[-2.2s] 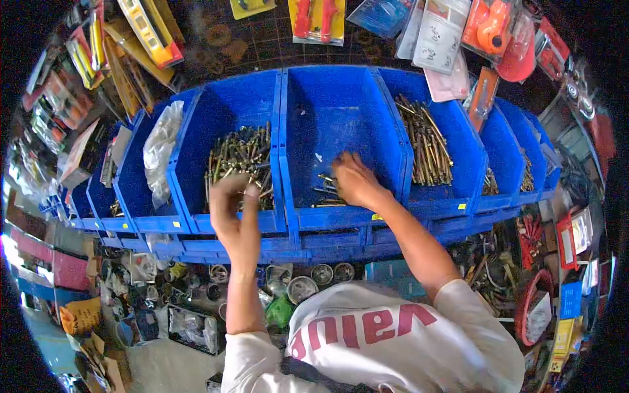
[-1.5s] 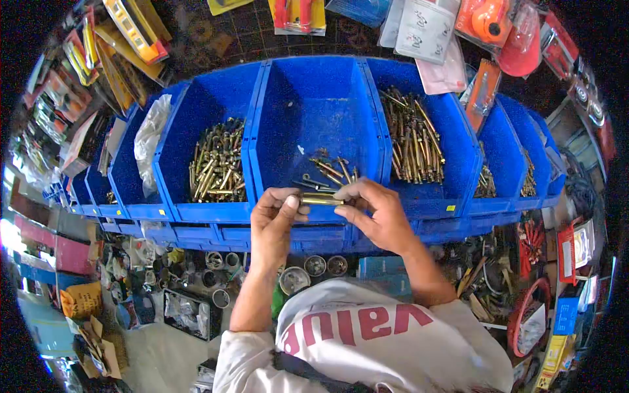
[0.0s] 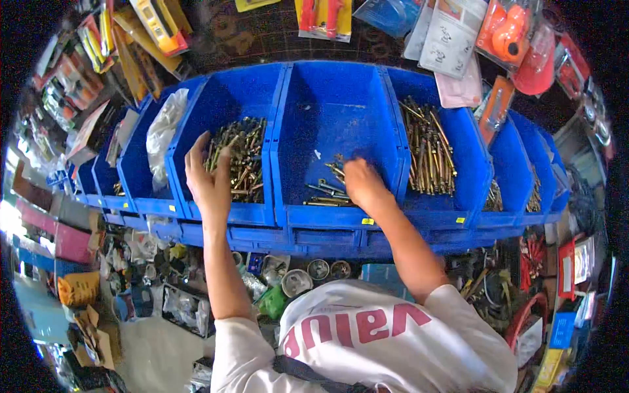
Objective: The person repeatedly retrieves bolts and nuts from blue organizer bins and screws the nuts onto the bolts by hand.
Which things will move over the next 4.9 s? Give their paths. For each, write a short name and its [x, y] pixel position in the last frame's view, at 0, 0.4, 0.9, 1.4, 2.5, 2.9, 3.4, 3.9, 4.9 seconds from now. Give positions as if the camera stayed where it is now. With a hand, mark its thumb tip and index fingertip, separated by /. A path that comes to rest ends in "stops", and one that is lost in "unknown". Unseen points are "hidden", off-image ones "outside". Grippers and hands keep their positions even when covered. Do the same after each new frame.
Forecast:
brass anchor bolt: [337, 171] [323, 182] [325, 218] [326, 249] hidden hidden hidden hidden hidden
small metal screw: hidden hidden hidden hidden [326, 181] [324, 258] hidden hidden hidden
brass anchor bolt: hidden hidden hidden hidden hidden [352, 182] [352, 182] [336, 193] [286, 226]
left hand: [225, 150]/[207, 137] [270, 192]/[266, 181] [314, 234]/[314, 209] [321, 254]/[322, 244] [262, 212]/[256, 202] [320, 256]/[324, 252] [344, 258]/[346, 251] [343, 178]/[352, 176] [271, 230]/[271, 224]
right hand: [353, 175]/[348, 175] [339, 186]/[337, 178] [347, 224]/[346, 214] [351, 250]/[349, 241] [331, 182]/[334, 176] [327, 264]/[329, 256] [336, 235]/[337, 226] [359, 265]/[355, 260] [351, 218]/[354, 216]

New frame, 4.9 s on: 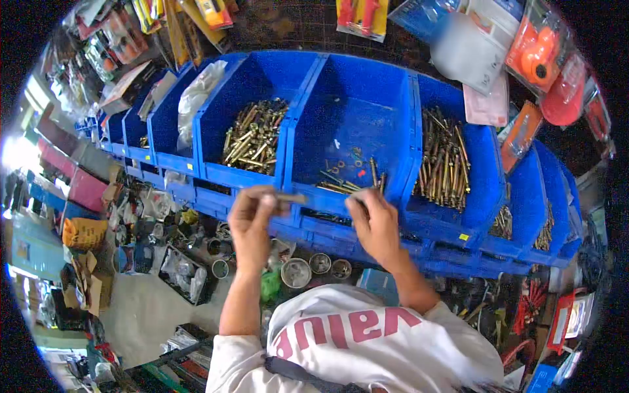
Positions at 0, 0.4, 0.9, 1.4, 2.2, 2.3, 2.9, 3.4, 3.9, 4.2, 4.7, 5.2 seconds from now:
brass anchor bolt: [374, 171] [362, 166] [349, 161] [336, 157] [330, 189] [326, 190] [278, 182] hidden hidden hidden hidden hidden
blue-grey metal screw: hidden hidden hidden hidden [327, 172] [327, 172] [327, 172] [320, 166] [314, 160] [313, 204] hidden hidden
left hand: [272, 196]/[274, 191] [247, 125]/[234, 109] [273, 117]/[276, 107] [263, 144]/[267, 128] [316, 199]/[321, 187] [312, 200]/[316, 189] [271, 195]/[270, 192] [235, 134]/[227, 122] [293, 171]/[291, 157] [305, 205]/[307, 202] [325, 217]/[326, 212] [334, 237]/[336, 221]
right hand: [351, 204]/[355, 203] [360, 166]/[367, 161] [362, 164]/[361, 152] [342, 151]/[344, 146] [342, 186]/[353, 192] [342, 185]/[353, 196] [344, 180]/[347, 178] [334, 174]/[340, 169] [325, 168]/[329, 163] [320, 215]/[326, 205] [340, 200]/[343, 196] [367, 184]/[365, 181]

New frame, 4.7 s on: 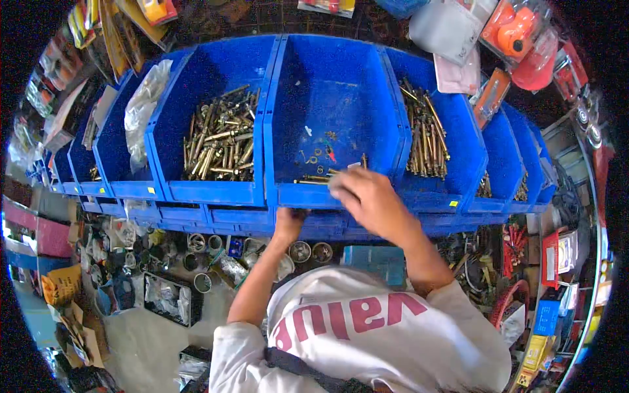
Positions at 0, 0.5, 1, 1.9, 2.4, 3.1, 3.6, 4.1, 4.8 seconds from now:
small metal screw: hidden [331, 164] [342, 242] hidden hidden hidden hidden hidden hidden
brass anchor bolt: hidden hidden [366, 169] [365, 165] [365, 163] [322, 235] [312, 241] [232, 181] hidden
brass anchor bolt: hidden hidden [343, 170] [343, 170] [343, 170] [343, 170] [343, 170] [343, 170] [317, 161]
left hand: [308, 210]/[307, 205] [327, 231]/[326, 214] [331, 243]/[332, 237] [364, 152]/[358, 150] [367, 160]/[364, 149] [311, 243]/[309, 226] [305, 247]/[311, 238] [215, 164]/[220, 166] [285, 189]/[277, 170]
right hand: [337, 195]/[337, 189] [353, 169]/[349, 166] [349, 247]/[354, 240] [330, 222]/[332, 215] [366, 242]/[362, 235] [339, 244]/[337, 244] [328, 242]/[329, 257] [342, 224]/[344, 219] [329, 168]/[329, 158]

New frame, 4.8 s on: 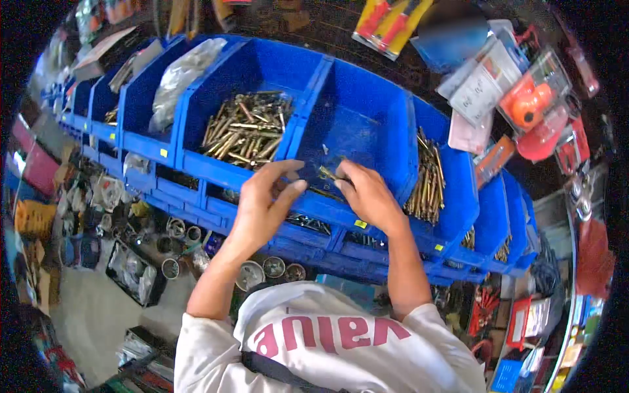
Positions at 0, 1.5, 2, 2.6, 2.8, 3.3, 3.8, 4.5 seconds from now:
brass anchor bolt: [331, 176] [223, 123] hidden hidden hidden hidden hidden hidden
brass anchor bolt: [327, 193] [327, 193] [327, 193] [323, 174] [323, 211] [312, 269] [312, 274] hidden
left hand: [302, 188]/[299, 169] [207, 133]/[205, 128] [238, 148]/[223, 125] [279, 179]/[276, 167] [299, 201]/[296, 194] [304, 266]/[300, 257] [307, 277]/[306, 273] [267, 150]/[250, 132]
right hand: [341, 184]/[343, 176] [358, 202]/[359, 199] [329, 192]/[335, 182] [340, 182]/[343, 179] [343, 219]/[343, 211] [323, 272]/[325, 269] [325, 268]/[328, 273] [343, 233]/[345, 230]

